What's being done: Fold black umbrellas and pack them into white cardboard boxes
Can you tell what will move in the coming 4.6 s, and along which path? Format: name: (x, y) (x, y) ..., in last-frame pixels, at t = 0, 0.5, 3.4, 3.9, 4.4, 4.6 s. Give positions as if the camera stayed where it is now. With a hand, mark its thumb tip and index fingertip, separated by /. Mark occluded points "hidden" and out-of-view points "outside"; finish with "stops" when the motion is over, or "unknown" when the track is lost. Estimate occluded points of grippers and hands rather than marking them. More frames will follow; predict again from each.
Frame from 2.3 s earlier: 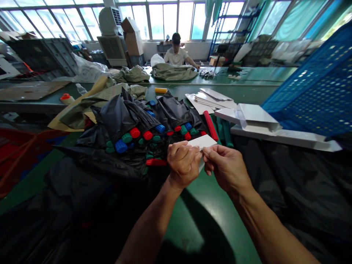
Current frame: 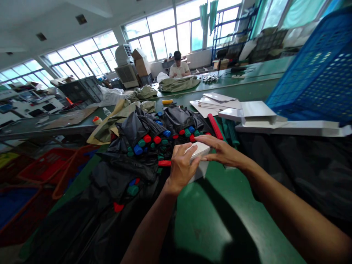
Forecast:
closed white cardboard box: (199, 156) (198, 155) hidden (67, 205) (60, 212) (60, 212)
left hand: (200, 155)/(199, 146) (199, 152)/(197, 144) (61, 210)/(62, 221) (58, 220)/(58, 232) (63, 220)/(60, 229) (62, 222)/(60, 229)
right hand: (203, 160)/(196, 138) (201, 152)/(195, 140) unknown

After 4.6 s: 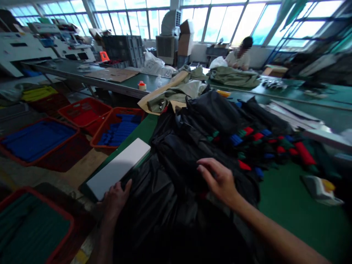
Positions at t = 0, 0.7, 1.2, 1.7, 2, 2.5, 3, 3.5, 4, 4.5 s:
black fabric drawstring bag: (201, 150) (201, 150) (209, 152) (225, 160) (303, 172) outside outside outside outside outside
red bundle of folded poles: (244, 166) (244, 166) (244, 166) (249, 176) outside outside outside outside outside outside
left hand: (128, 183)/(121, 187) (232, 177)/(239, 165) (243, 166)/(245, 159) (262, 162)/(266, 157) outside outside outside outside outside outside
right hand: (201, 170)/(198, 166) (279, 212)/(264, 199) (346, 254)/(337, 257) (292, 187)/(268, 175) outside unknown

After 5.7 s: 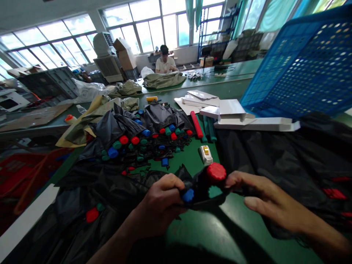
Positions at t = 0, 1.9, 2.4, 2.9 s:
black fabric drawstring bag: (201, 193) (219, 225) (209, 205) (209, 207)
red bundle of folded poles: (215, 175) (260, 216) (251, 205) hidden
left hand: (187, 206)/(181, 209) (186, 209)/(182, 207) (177, 189)/(174, 190) (175, 191)/(173, 188)
right hand: (239, 196)/(228, 187) (252, 222)/(247, 208) (244, 209)/(238, 199) (240, 214)/(230, 206)

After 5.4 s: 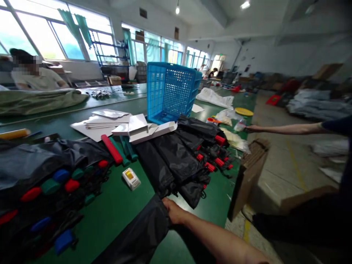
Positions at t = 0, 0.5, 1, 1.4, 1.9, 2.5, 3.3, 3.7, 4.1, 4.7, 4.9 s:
black fabric drawstring bag: (135, 236) (146, 220) (121, 247) (128, 244) (126, 237) (124, 233) (125, 232) (126, 231) (125, 234) (128, 235) (130, 232)
right hand: (156, 222)/(155, 214) (159, 214)/(160, 207) (160, 212)/(158, 207) (156, 209)/(156, 207) (151, 219)/(155, 211) (151, 206)/(155, 211) (155, 214)/(160, 212) (158, 213)/(161, 210) (156, 217)/(160, 216) (156, 213)/(162, 216) (161, 212)/(167, 213)

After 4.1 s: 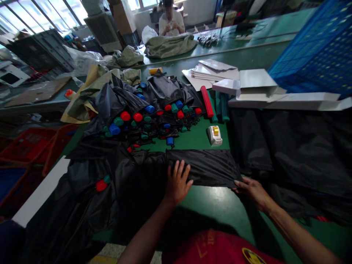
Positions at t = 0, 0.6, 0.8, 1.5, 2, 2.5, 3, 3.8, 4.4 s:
black fabric drawstring bag: (202, 168) (203, 170) (204, 170) (202, 171) (200, 168) (201, 165) (204, 160) (201, 163) (201, 163)
left hand: (189, 181)/(186, 167) (186, 187)/(185, 181) (183, 184)/(183, 186) (187, 183)/(187, 180) (187, 182)/(190, 181) (185, 163)/(185, 166) (172, 152)/(183, 155) (180, 155)/(180, 155) (178, 162)/(176, 156)
right hand: (234, 182)/(234, 183) (234, 179)/(236, 185) (236, 182)/(240, 187) (211, 182)/(213, 184) (193, 160)/(193, 153) (192, 161)/(198, 154) (194, 160)/(201, 152) (199, 168)/(202, 155) (241, 171)/(227, 172)

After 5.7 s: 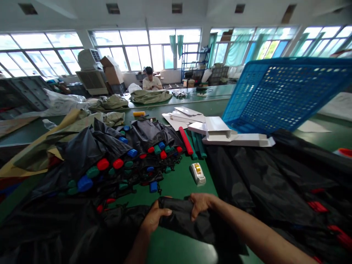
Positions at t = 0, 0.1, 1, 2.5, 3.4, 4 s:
black fabric drawstring bag: (195, 222) (199, 225) (205, 222) outside outside outside
open-ended white cardboard box: (217, 127) (217, 127) (208, 138) (191, 218) (187, 211) (182, 211)
left hand: (171, 213)/(170, 199) (174, 212)/(174, 198) (197, 145)/(196, 150) (159, 236)/(155, 218) (234, 234)/(224, 229) (229, 217)/(222, 217)
right hand: (194, 223)/(191, 216) (197, 226)/(195, 220) (208, 222)/(203, 215) outside outside outside

